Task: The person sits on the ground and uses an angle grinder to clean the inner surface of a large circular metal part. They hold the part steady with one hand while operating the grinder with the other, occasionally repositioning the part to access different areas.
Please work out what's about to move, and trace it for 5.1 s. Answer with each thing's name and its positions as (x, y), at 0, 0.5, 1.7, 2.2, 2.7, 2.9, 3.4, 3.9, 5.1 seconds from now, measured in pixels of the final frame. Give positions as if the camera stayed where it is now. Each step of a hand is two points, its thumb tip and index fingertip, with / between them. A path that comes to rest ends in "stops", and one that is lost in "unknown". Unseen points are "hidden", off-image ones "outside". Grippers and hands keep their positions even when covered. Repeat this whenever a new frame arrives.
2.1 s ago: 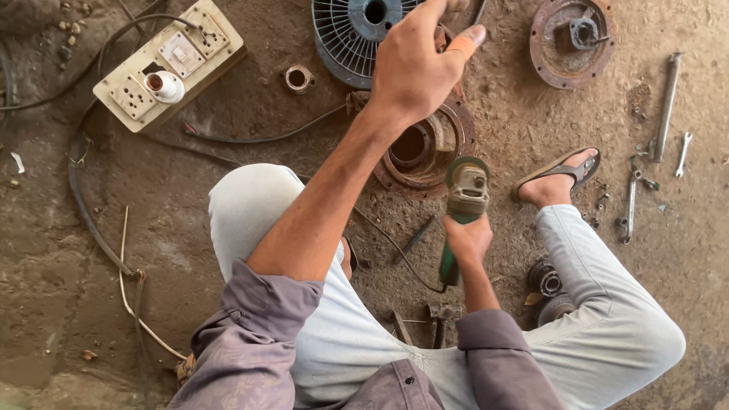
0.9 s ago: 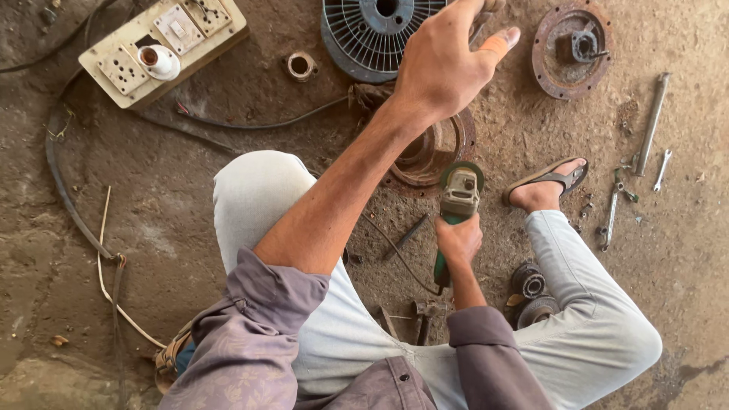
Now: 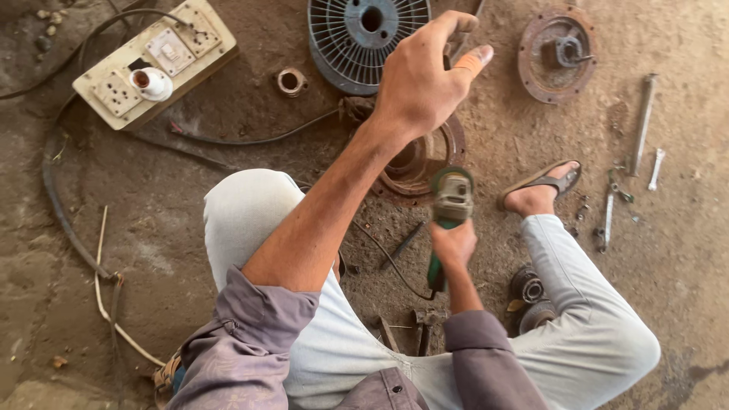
green angle grinder: (450, 218) (468, 183) (476, 178) (478, 178) (477, 187) (466, 206) (458, 212) (455, 221) (399, 198)
left hand: (492, 46)/(475, 14) (489, 60)/(472, 31) (493, 59)/(475, 29) (497, 60)/(480, 30) (502, 52)/(485, 21) (499, 46)/(482, 19) (503, 36)/(489, 14) (513, 37)/(497, 13) (482, 19)/(470, 0)
right hand: (433, 226)/(452, 219) (452, 190)/(468, 184) (460, 188)/(475, 178) (464, 193)/(478, 180) (460, 199)/(477, 187) (452, 215)/(471, 202) (446, 223)/(462, 211) (442, 230)/(460, 218) (375, 194)/(405, 189)

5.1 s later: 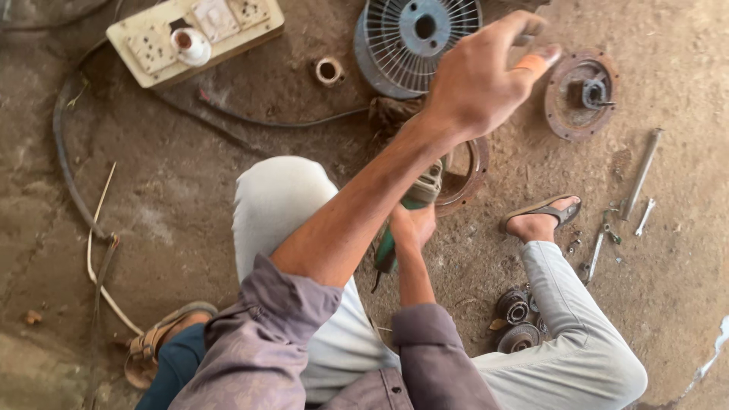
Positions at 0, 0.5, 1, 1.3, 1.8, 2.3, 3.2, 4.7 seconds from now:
green angle grinder: (412, 205) (462, 249) (451, 238) (459, 228) (457, 234) (478, 190) (480, 185) (494, 185)
left hand: (548, 56)/(535, 34) (548, 69)/(535, 54) (531, 91)/(525, 69) (528, 94)/(522, 73) (534, 98)/(529, 79) (532, 96)/(525, 77) (534, 95)/(528, 84) (415, 153)/(367, 123)
right hand: (391, 197)/(419, 196) (448, 241)/(457, 240) (438, 234)/(448, 239) (446, 226)/(453, 227) (444, 234)/(454, 235) (464, 197)/(475, 195) (465, 194)/(478, 190) (478, 187)/(485, 187)

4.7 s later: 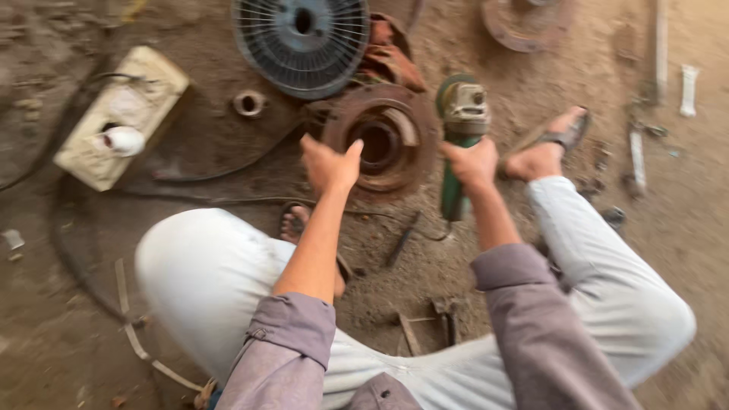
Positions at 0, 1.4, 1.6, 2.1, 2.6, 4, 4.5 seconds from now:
green angle grinder: (461, 137) (432, 210) (438, 196) (444, 145) (431, 224) (417, 234) (421, 230)
left hand: (358, 142)/(302, 133) (391, 77)/(366, 15) (373, 67)/(347, 13) (350, 43)/(329, 2) (363, 41)/outside (342, 61)/(309, 27) (356, 155)/(305, 139)
right hand: (443, 146)/(455, 142) (416, 213)/(432, 212) (421, 200)/(437, 196) (430, 160)/(444, 149) (415, 229)/(431, 225) (402, 239)/(417, 236) unknown

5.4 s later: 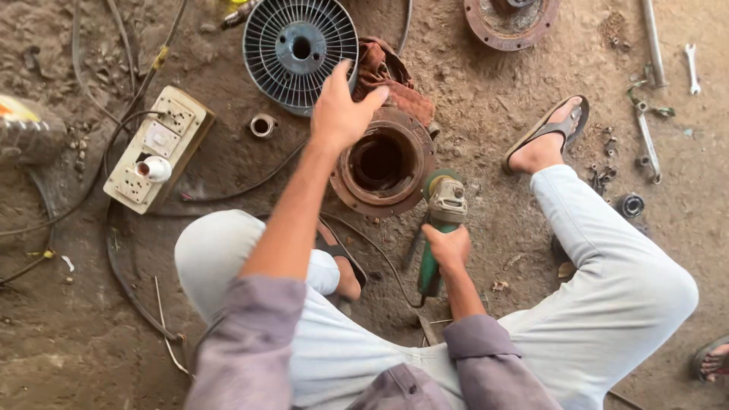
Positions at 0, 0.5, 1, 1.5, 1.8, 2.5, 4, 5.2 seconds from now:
green angle grinder: (441, 223) (442, 221) (455, 194) (453, 162) (464, 207) (453, 148) (493, 147) (460, 203)
left hand: (383, 94)/(342, 60) (359, 71)/(335, 48) (349, 67)/(327, 36) (341, 62)/(328, 37) (348, 63)/(333, 37) (344, 60)/(328, 42) (356, 118)/(300, 114) (402, 79)/(370, 15)
right hand: (425, 226)/(440, 225) (426, 224)/(442, 222) (437, 201)/(451, 196) (439, 175)/(454, 166) (448, 216)/(463, 208) (441, 163)/(454, 152) (475, 156)/(484, 143) (443, 207)/(460, 202)

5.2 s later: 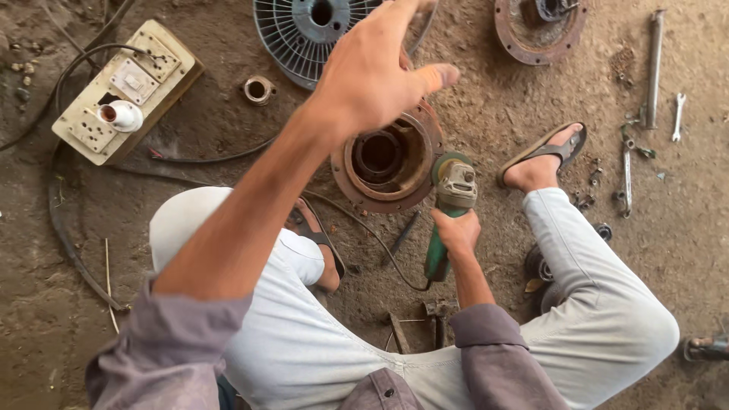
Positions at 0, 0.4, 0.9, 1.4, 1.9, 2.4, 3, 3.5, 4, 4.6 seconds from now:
green angle grinder: (451, 208) (457, 195) (453, 218) (463, 155) (468, 185) (448, 186) (449, 148) (476, 200) (467, 204) (468, 218)
left hand: (447, 76)/outside (427, 57)/outside (430, 59)/(401, 23) (428, 43)/(397, 42) (423, 46)/outside (374, 36)/outside (366, 42)/(335, 6) (359, 148)/(304, 127) (352, 164)/(324, 121) (374, 136)/(394, 84)
right hand: (434, 210)/(450, 208) (441, 199)/(452, 198) (438, 222)/(451, 217) (448, 168)/(462, 160) (450, 192)/(462, 183) (432, 196)/(448, 186) (433, 150)/(448, 146) (461, 198)/(468, 196) (451, 205)/(459, 202) (451, 221)/(459, 219)

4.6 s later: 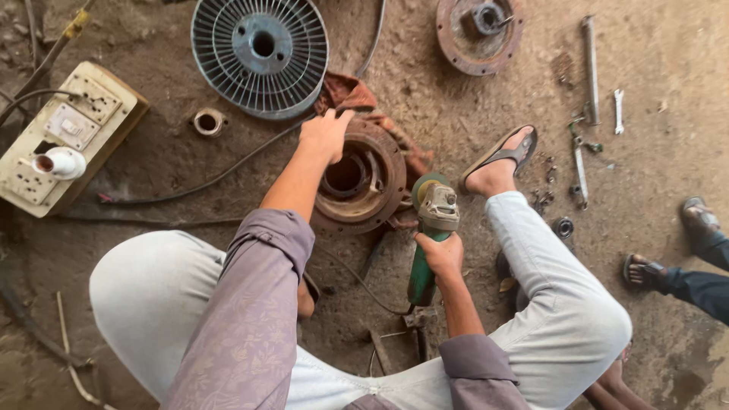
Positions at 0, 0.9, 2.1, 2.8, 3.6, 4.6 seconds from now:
green angle grinder: (434, 230) (398, 246) (408, 236) (418, 184) (407, 157) (427, 202)
left hand: (334, 158)/(348, 107) (367, 121)/(343, 62) (373, 123)/(337, 37) (373, 125)/(348, 42) (366, 109)/(329, 28) (377, 101)/(342, 24)
right hand: (417, 235)/(425, 231) (383, 246)/(400, 246) (390, 235)/(403, 234) (402, 192)/(415, 188) (391, 167)/(403, 157) (412, 210)/(427, 204)

